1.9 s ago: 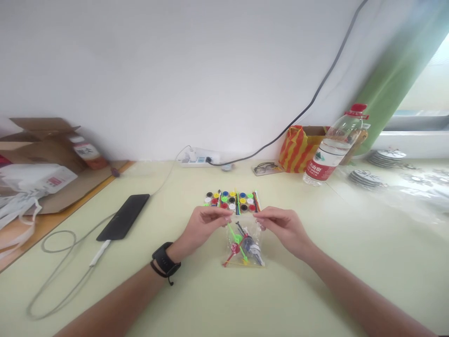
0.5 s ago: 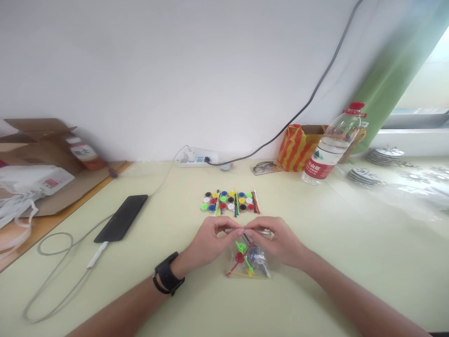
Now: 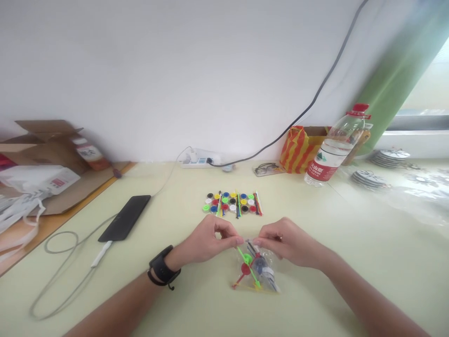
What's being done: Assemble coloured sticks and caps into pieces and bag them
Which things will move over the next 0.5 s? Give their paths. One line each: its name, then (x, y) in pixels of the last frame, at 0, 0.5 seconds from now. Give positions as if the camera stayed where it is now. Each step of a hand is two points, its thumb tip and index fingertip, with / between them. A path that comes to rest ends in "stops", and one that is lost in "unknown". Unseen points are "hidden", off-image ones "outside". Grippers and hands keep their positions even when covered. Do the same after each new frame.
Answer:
clear plastic bag of coloured pieces: (255, 267) (265, 274)
left hand: (245, 241)/(238, 247) (241, 237)/(233, 254)
right hand: (255, 242)/(271, 255) (266, 247)/(273, 261)

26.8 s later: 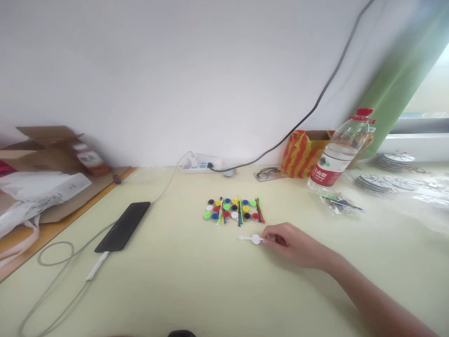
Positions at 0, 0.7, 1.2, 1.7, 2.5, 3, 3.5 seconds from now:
white stick with round white cap: (255, 240) (255, 238) (254, 236) (251, 231) (254, 232) (250, 230) (250, 232)
right hand: (265, 241)/(268, 251) (270, 235)/(265, 244) (268, 230)/(260, 227) (265, 237)/(264, 206) (258, 237)/(256, 233) (265, 239)/(271, 205) (260, 239)/(264, 240)

